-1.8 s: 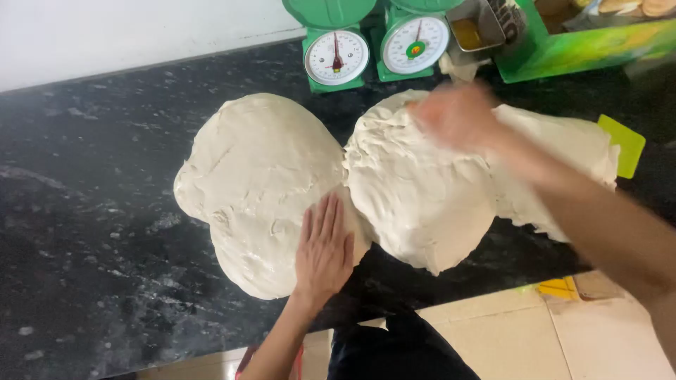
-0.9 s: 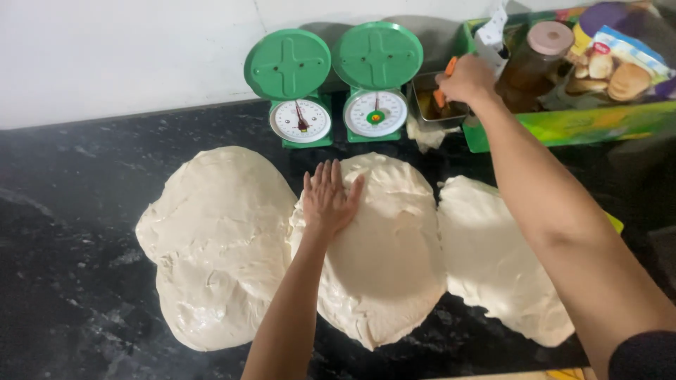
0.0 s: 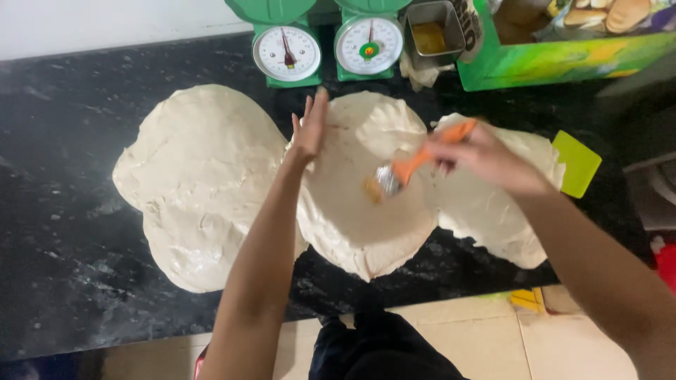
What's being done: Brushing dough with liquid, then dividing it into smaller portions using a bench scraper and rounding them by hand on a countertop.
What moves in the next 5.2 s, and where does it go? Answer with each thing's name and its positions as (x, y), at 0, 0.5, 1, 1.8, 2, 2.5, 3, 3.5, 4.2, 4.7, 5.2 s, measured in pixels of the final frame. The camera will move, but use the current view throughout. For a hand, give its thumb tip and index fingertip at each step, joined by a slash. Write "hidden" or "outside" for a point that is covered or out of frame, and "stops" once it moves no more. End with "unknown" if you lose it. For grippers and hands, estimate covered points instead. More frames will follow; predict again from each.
orange-handled pastry brush: (412, 164) (423, 105) (380, 275) (446, 120) (548, 151) (607, 280) (473, 176) (604, 261) (461, 32) (425, 44) (425, 44)
left hand: (324, 105)/(324, 92) (430, 281)/(434, 234) (407, 149)/(403, 108) (451, 213)/(444, 174) (486, 170)/(472, 129) (551, 264)/(568, 231) (471, 275)/(472, 266) (560, 169)/(541, 141) (495, 255)/(516, 231) (372, 126)/(362, 92) (409, 117)/(407, 93)
right hand: (426, 149)/(429, 160) (408, 119)/(404, 112) (377, 293)/(368, 279) (449, 118)/(456, 121) (586, 138)/(575, 154) (625, 270)/(613, 281) (486, 183)/(482, 184) (615, 253)/(623, 257) (473, 27)/(467, 37) (551, 44)/(539, 43) (487, 346)/(474, 340)

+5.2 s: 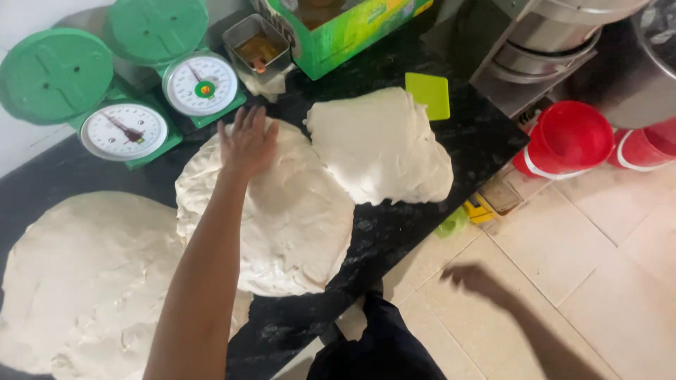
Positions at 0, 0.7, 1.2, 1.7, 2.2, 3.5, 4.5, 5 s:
lime green bench scraper: (429, 96) (429, 96) (429, 96) (429, 96) (429, 96) (264, 124) (64, 350) (25, 315)
green dial scale with dark red needle: (114, 123) (114, 123) (114, 118) (108, 127) (91, 164) stops
green dial scale with green hub: (195, 77) (195, 77) (195, 77) (195, 77) (190, 76) (196, 92) stops
round dough portion: hidden hidden hidden hidden hidden hidden (144, 348) (132, 362)
left hand: (278, 126)/(265, 107) (192, 135)/(183, 125) (42, 112)/(66, 114) (52, 120)/(46, 113) (125, 89)/(146, 92) outside (65, 377)/(76, 366) (76, 369)/(66, 358)

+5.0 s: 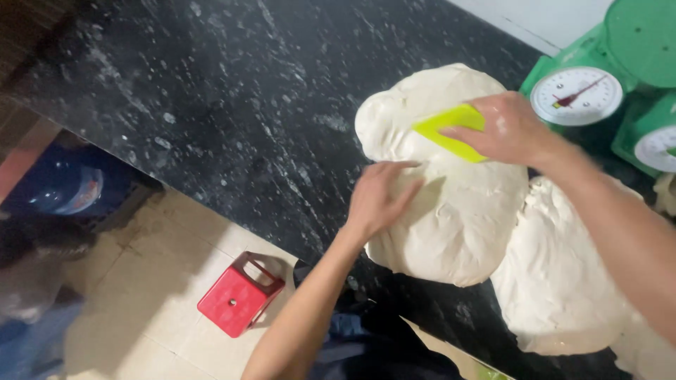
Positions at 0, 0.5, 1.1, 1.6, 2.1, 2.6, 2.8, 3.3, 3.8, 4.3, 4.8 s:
lime green bench scraper: (456, 132) (417, 167) (509, 176) (410, 184) (480, 231) (394, 188) (474, 214) (405, 220) (436, 264) (367, 187) (405, 264)
round dough portion: (438, 230) (443, 235) (426, 242) (407, 253) (386, 244) (361, 248) (360, 240) (344, 235) (328, 212) (312, 176) (319, 177)
left hand: (418, 188)/(407, 167) (407, 214)/(398, 200) (452, 209)/(456, 182) (405, 224)/(389, 215) (434, 228)/(433, 198) (383, 222)/(371, 202) (383, 212)/(381, 182) (354, 205)/(359, 182) (348, 178)/(353, 150) (300, 140)/(302, 137) (324, 129)/(324, 111)
right hand: (441, 136)/(472, 136) (413, 175)/(429, 170) (490, 172)/(516, 173) (408, 199)/(412, 198) (477, 211)/(489, 230) (399, 191)/(405, 199) (467, 198)/(478, 213) (392, 224)/(394, 225) (441, 247)/(448, 258) (361, 189)/(366, 186) (408, 248)/(421, 257)

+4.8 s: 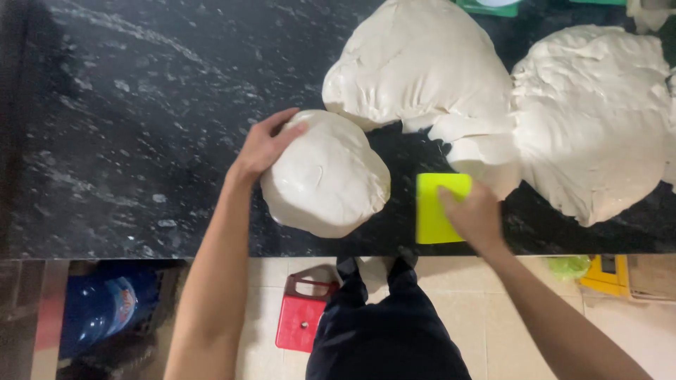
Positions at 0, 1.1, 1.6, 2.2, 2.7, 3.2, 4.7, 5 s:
lime green bench scraper: (443, 208) (424, 175) (367, 140) (401, 146) (378, 139) (444, 165) (454, 167) (454, 167)
round dough portion: (325, 174) (317, 197) (314, 196) (312, 194) (314, 200) (313, 194) (476, 27) outside
left hand: (306, 128)/(295, 112) (312, 163)/(306, 152) (331, 149)/(328, 145) (333, 134)/(326, 122) (346, 159)/(334, 163) (252, 172)/(241, 153) outside outside
right hand: (437, 192)/(452, 193) (408, 168)/(426, 125) (349, 130)/(362, 120) (388, 141)/(407, 148) (363, 129)/(382, 132) (402, 170)/(411, 144) outside/(492, 3) outside

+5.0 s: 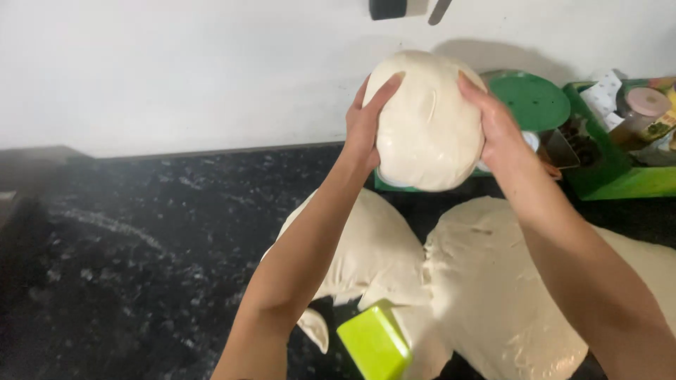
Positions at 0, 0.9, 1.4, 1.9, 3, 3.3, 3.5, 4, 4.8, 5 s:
lime green bench scraper: (375, 343) (375, 343) (375, 343) (375, 343) (375, 343) (375, 343) (375, 343) (350, 341) (232, 287) (189, 264)
round dough portion: (427, 120) (423, 113) (424, 121) (422, 119) (436, 101) (286, 222) (186, 279) (149, 330) (167, 330) (172, 328)
left hand: (395, 83)/(381, 73) (384, 85)/(364, 91) (381, 96)/(360, 101) (367, 91)/(372, 98) (435, 81)/(400, 39) (252, 200)/(247, 183) (150, 260)/(163, 241) (116, 296)/(120, 266) (170, 281)/(184, 271) (173, 280)/(186, 264)
right hand: (458, 81)/(445, 76) (463, 72)/(483, 60) (480, 77)/(478, 68) (476, 92)/(446, 91) (452, 113)/(433, 95) (310, 197)/(321, 187) (208, 257)/(229, 236) (326, 320)/(352, 302) (224, 286)/(246, 273) (188, 264)/(206, 257)

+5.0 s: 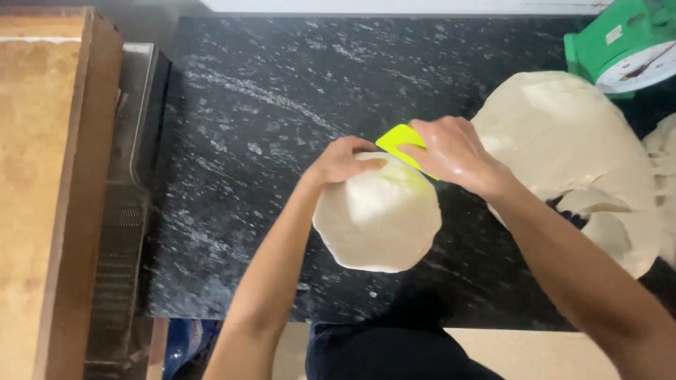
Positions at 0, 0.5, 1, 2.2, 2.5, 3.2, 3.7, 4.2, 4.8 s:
lime green bench scraper: (406, 149) (390, 142) (440, 187) (458, 210) (552, 254) (546, 272) (546, 272) (546, 272) (504, 282)
left hand: (384, 165)/(377, 149) (381, 161)/(372, 153) (426, 185)/(419, 174) (430, 215)/(433, 198) (403, 157)/(410, 132) (343, 182)/(323, 159) (380, 187)/(372, 179) (353, 188)/(331, 156) (421, 254)/(439, 232)
right hand: (405, 148)/(421, 143) (400, 142)/(411, 140) (436, 181)/(452, 184) (467, 202)/(475, 213) (559, 235)/(569, 247) (463, 220)/(487, 208) (400, 188)/(407, 185) (482, 239)/(500, 227) (490, 280)/(512, 280)

